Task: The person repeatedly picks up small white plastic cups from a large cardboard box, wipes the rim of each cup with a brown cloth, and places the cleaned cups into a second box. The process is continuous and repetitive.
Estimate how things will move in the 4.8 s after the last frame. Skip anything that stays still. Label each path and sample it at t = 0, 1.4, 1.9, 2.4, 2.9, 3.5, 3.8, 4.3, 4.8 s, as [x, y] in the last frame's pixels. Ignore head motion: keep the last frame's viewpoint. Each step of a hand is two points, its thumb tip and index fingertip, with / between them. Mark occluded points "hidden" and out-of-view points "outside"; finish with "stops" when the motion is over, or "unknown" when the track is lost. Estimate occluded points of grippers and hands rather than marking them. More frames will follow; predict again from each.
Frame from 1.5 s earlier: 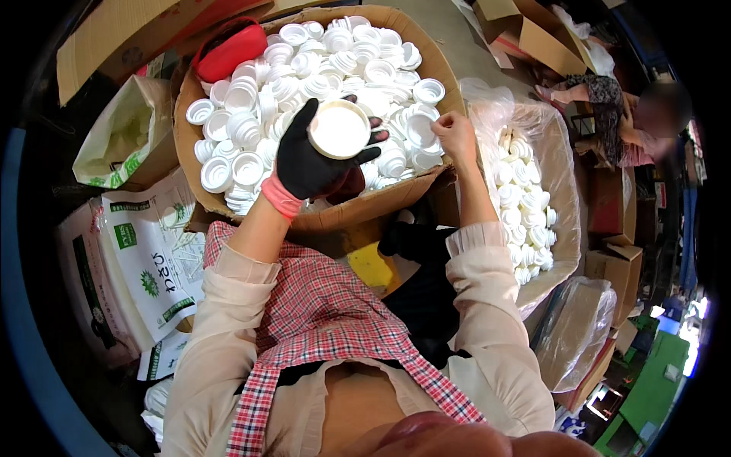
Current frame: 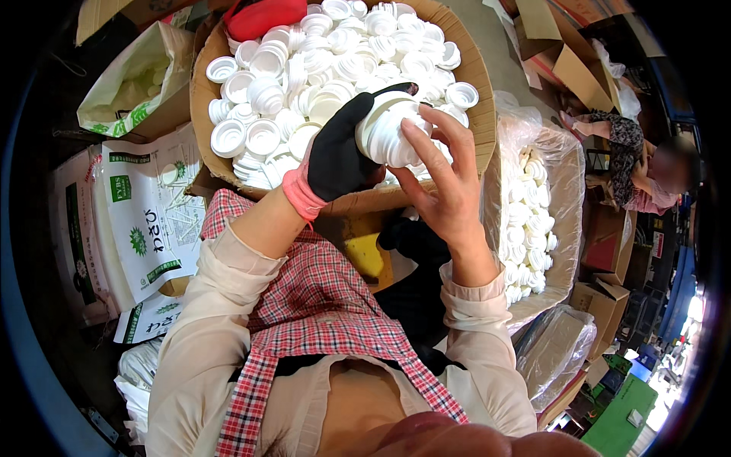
shallow cream plastic lid: [383, 123] [440, 120] hidden hidden hidden hidden hidden hidden hidden
white ribbed plastic cup: [399, 135] [442, 126] [543, 224] hidden hidden hidden hidden hidden hidden
shallow cream plastic lid: hidden [408, 110] [408, 110] [386, 110] [334, 76] [396, 87] [402, 88] [394, 88] [387, 91]
white ribbed plastic cup: hidden hidden hidden [460, 151] [457, 147] [456, 110] [453, 120] [471, 96] [399, 119]
left hand: [389, 154]/[399, 103] [379, 99]/[394, 76] [340, 83]/[354, 74] [333, 87]/[343, 82] [302, 56]/[368, 61] [371, 102]/[380, 61] [376, 96]/[396, 74] [329, 60]/[384, 54] [394, 113]/[400, 77]
right hand: [403, 167]/[405, 123] [450, 139]/[461, 116] [532, 221]/[546, 231] [387, 109]/[403, 101] [464, 136]/[468, 134] [460, 108]/[459, 94] [482, 108]/[456, 94] [467, 119]/[478, 81] [386, 150]/[426, 97]

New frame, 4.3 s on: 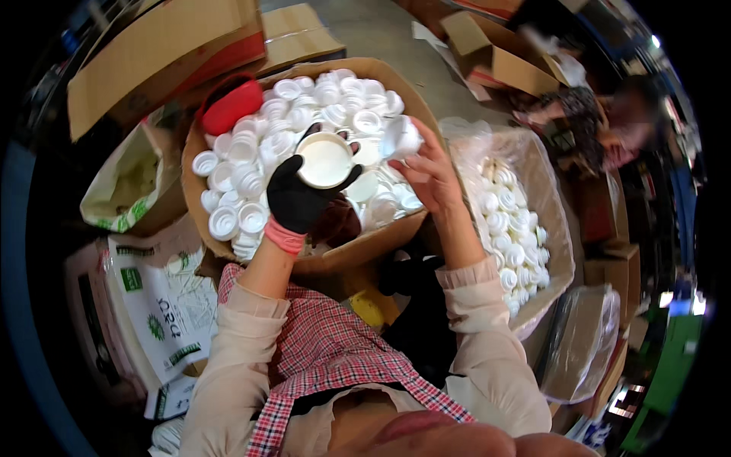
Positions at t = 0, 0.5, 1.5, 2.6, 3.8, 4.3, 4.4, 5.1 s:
shallow cream plastic lid: [323, 160] [314, 166] [301, 173] hidden hidden hidden hidden hidden
white ribbed plastic cup: [401, 138] [347, 178] [342, 179] [509, 192] hidden hidden hidden hidden
white ribbed plastic cup: hidden hidden hidden hidden [397, 199] [375, 169] [374, 166] [389, 153]
left hand: [286, 146]/[327, 128] [346, 174]/[344, 142] [345, 188]/[342, 147] [321, 164]/[331, 150] [305, 177]/[309, 164] [313, 174]/[312, 150] [321, 178]/[312, 138] [289, 154]/[329, 140]
right hand: [408, 158]/[410, 121] [348, 205]/[363, 154] [341, 210]/[368, 168] [517, 202]/[528, 215] [387, 196]/[400, 183] [383, 181]/[382, 146] [390, 175]/[383, 141] [399, 168]/[389, 137]

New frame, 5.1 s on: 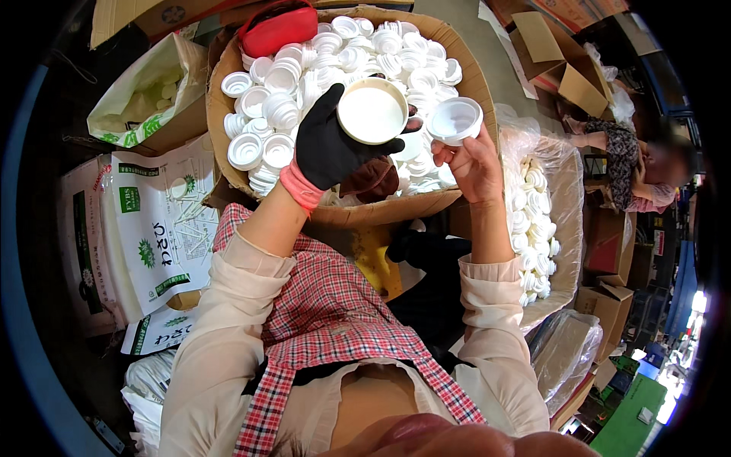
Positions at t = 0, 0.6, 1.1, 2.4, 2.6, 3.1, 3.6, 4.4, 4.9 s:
shallow cream plastic lid: [372, 111] [371, 122] [383, 127] [403, 136] [401, 125] [347, 118] [352, 144] [543, 235] hidden
white ribbed plastic cup: [455, 121] [443, 120] [416, 139] [410, 142] [407, 130] [348, 131] [351, 156] [542, 239] hidden
brown cloth: [371, 179] [371, 179] [371, 179] [371, 179] [371, 179] [360, 174] [383, 155] [361, 185] [361, 185]
left hand: [357, 87]/[403, 87] [338, 91]/[385, 80] [359, 99]/[405, 90] [417, 160]/[414, 109] [414, 144]/[405, 104] [354, 145]/[336, 110] [358, 173]/[349, 135] [378, 151]/[383, 133] [330, 176]/[340, 164]
right hand: [463, 140]/[457, 105] [452, 138]/[454, 101] [404, 164]/[435, 114] [445, 106]/[416, 119] [443, 98]/[413, 105] [371, 176]/[368, 163] [382, 155]/[381, 140] [543, 232]/[547, 240] [508, 185]/[509, 181]

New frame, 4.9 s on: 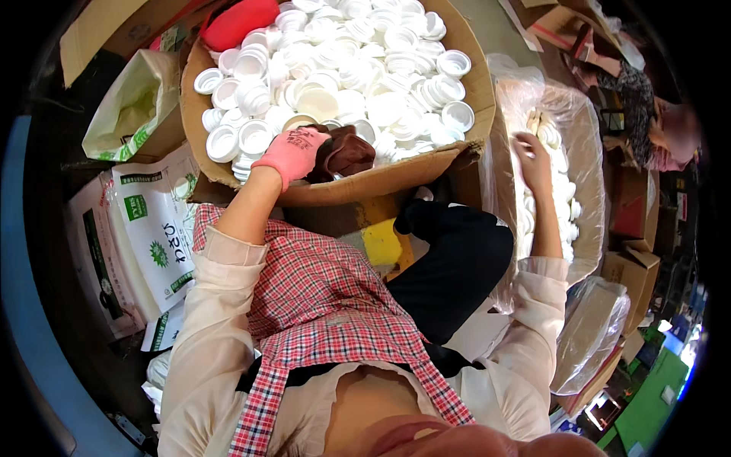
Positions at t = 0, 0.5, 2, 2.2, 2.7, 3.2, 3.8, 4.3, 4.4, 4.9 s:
shallow cream plastic lid: [300, 127] hidden [336, 91] [318, 91] [342, 85] [318, 98] [335, 107] [339, 110] stops
white ribbed plastic cup: hidden hidden [363, 147] [368, 150] [350, 147] [425, 84] [359, 112] [351, 113] stops
left hand: [312, 155]/[322, 141] [328, 137]/[322, 104] [318, 83]/[349, 58] [329, 96]/[337, 67] [340, 110]/[343, 69] [288, 67]/[341, 59] [352, 126]/[346, 73] [350, 125]/[352, 83] [350, 124]/[351, 83] [356, 126]/[363, 79]
right hand: [511, 142]/[514, 139] [389, 107]/[384, 95] [377, 181]/[348, 126] [390, 174]/[355, 129] [364, 174]/[339, 122] [431, 118]/[440, 54] [366, 144]/[372, 82] [365, 141]/[352, 92] [365, 141]/[352, 93] [387, 95]/[377, 72]

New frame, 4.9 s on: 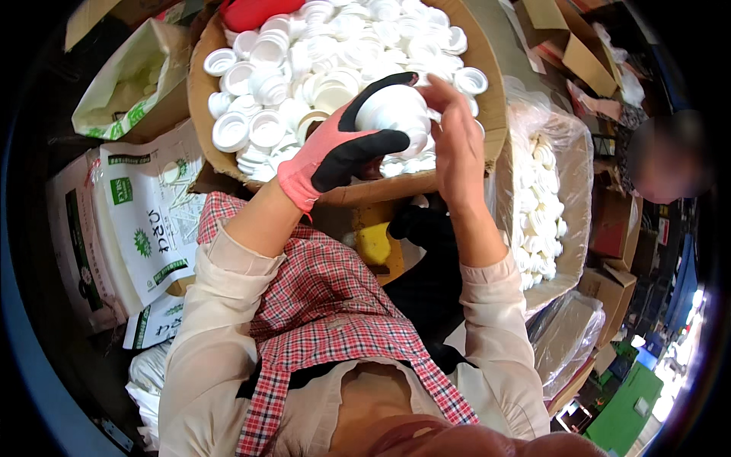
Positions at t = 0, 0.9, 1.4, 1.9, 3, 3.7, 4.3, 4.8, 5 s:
shallow cream plastic lid: [389, 117] [553, 249] hidden hidden hidden hidden hidden hidden hidden
white ribbed plastic cup: [399, 123] [552, 252] hidden hidden hidden hidden hidden hidden hidden
shallow cream plastic lid: hidden hidden hidden [315, 81] [361, 98] [372, 103] [385, 113] [369, 85] [330, 64]
white ribbed plastic cup: hidden hidden hidden hidden [394, 113] [383, 113] [393, 119] [371, 89] [332, 62]
left hand: [405, 138]/[408, 88] [351, 116]/[354, 93] [356, 168]/[350, 143] [279, 65]/[315, 62] [381, 119]/[373, 69] [380, 120]/[381, 70] [390, 140]/[384, 92] [367, 100]/[376, 80] [332, 80]/[335, 62]
right hand: [437, 111]/[423, 83] [550, 247]/[557, 260] [435, 120]/[434, 106] [364, 82]/[369, 65] [382, 142]/[415, 86] [369, 140]/[402, 91] [427, 64]/[404, 101] [403, 96]/[407, 80] [382, 138]/[385, 120]

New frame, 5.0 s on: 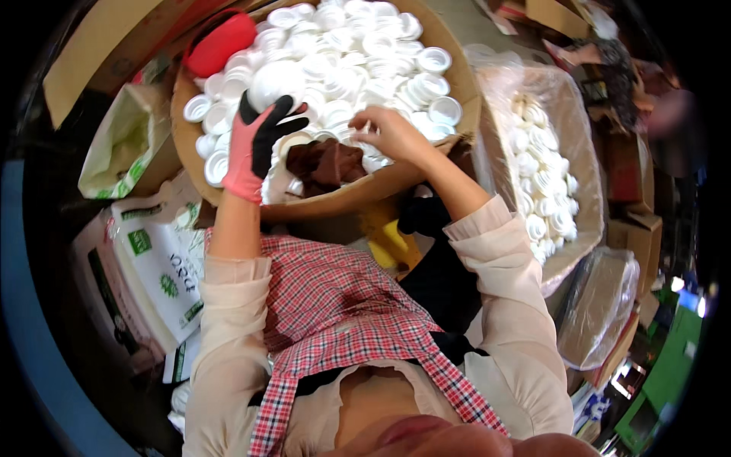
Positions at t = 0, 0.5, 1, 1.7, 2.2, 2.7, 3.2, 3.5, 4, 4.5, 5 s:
shallow cream plastic lid: [278, 88] [309, 136] [326, 156] [317, 143] [358, 112] hidden hidden hidden hidden hidden hidden
white ribbed plastic cup: [279, 86] [314, 144] [329, 161] [320, 147] [361, 113] [529, 129] hidden hidden hidden hidden hidden
shallow cream plastic lid: hidden hidden hidden hidden hidden [299, 153] [293, 152] [220, 151] [236, 128] stops
white ribbed plastic cup: hidden hidden hidden hidden hidden hidden hidden [297, 161] [327, 148] [317, 119] [334, 103]
brown cloth: [326, 165] [340, 126] [356, 144] [359, 151] [357, 145] stops
left hand: [282, 102]/[283, 84] [319, 158]/[312, 126] [337, 170]/[332, 135] [324, 151]/[313, 123] [323, 118]/[324, 96] [264, 102]/[276, 88] [260, 111]/[263, 108] [290, 144]/[265, 101] [260, 108]/[280, 83] [263, 111]/[289, 80] [300, 124]/[284, 79]
right hand: [353, 139]/[353, 122] [350, 125]/[339, 117] [349, 133]/[345, 127] [351, 129]/[353, 122] [378, 119]/[381, 84] [518, 130]/[528, 123] [309, 126]/[312, 123] [304, 102]/[300, 82] [331, 140]/[330, 136] [341, 111]/[342, 90] [356, 112]/[344, 83]

